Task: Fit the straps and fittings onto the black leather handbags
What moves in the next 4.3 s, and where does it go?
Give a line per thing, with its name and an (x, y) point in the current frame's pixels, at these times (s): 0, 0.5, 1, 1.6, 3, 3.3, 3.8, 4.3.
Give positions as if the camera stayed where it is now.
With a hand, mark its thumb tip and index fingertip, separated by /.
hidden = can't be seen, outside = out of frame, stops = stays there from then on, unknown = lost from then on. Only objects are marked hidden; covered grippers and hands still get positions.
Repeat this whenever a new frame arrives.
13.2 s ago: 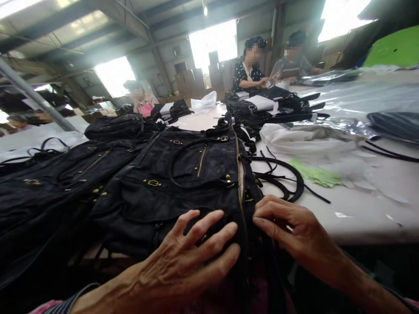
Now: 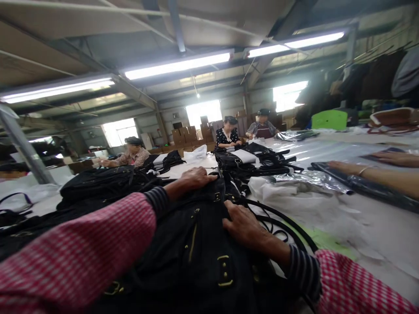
black leather handbag: (190, 249) (213, 230) (220, 232) (215, 237) (189, 263) (176, 268) (178, 270) (183, 268)
left hand: (216, 180)/(205, 182) (220, 173)/(220, 172) (220, 172)/(220, 176) (211, 166)/(213, 172) (228, 225)/(217, 222) (200, 219)/(186, 222) (197, 235)/(193, 236) (199, 233)/(192, 231)
right hand: (226, 219)/(223, 206) (225, 185)/(228, 190) (223, 179)/(222, 179) (223, 179)/(223, 179) (221, 219)/(219, 214) (223, 222)/(226, 222) (204, 213)/(210, 210) (211, 206)/(211, 211)

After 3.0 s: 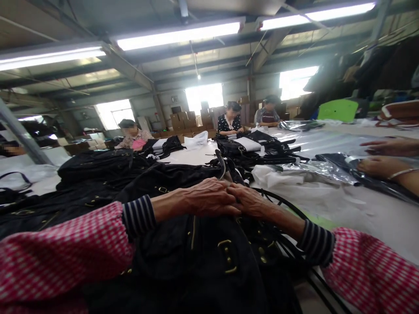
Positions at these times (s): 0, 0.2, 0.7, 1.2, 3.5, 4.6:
black leather handbag: (196, 244) (183, 248) (185, 250) (190, 248) stops
left hand: (237, 210)/(224, 207) (207, 204)/(192, 206) (204, 218)/(199, 219) (206, 217)/(198, 215) (203, 211)/(201, 216) (190, 206)/(202, 209)
right hand: (227, 204)/(225, 200) (229, 207)/(232, 207) (210, 197)/(215, 195) (216, 192)/(216, 196) (289, 200)/(291, 204) unknown

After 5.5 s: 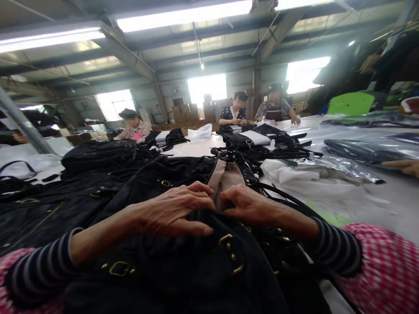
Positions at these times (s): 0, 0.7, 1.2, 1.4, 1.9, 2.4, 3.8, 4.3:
black leather handbag: (196, 249) (207, 239) (199, 228) (200, 231) (204, 211) (204, 220) (209, 234) (205, 232)
thin black leather strap: hidden hidden hidden hidden hidden hidden (257, 188) (225, 167)
left hand: (210, 225)/(215, 219) (208, 183)/(229, 176) unknown
right hand: (225, 215)/(229, 216) (227, 209)/(225, 207) (227, 181)/(224, 180) (227, 179)/(225, 180) (223, 185)/(220, 179) (392, 214)/(388, 208) (261, 190)/(266, 198) (228, 177)/(225, 177)

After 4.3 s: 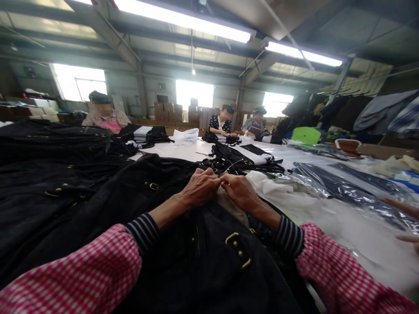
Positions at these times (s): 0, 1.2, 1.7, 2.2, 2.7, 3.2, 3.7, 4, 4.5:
black leather handbag: (200, 240) (204, 219) (199, 228) (199, 237) (197, 241) (200, 240) (200, 242) (202, 243) (206, 244)
thin black leather strap: (224, 174) hidden hidden (237, 180) (234, 192) (230, 191) (236, 195) (234, 193) (233, 193)
right hand: (225, 184)/(221, 184) (245, 182)/(244, 183) unknown

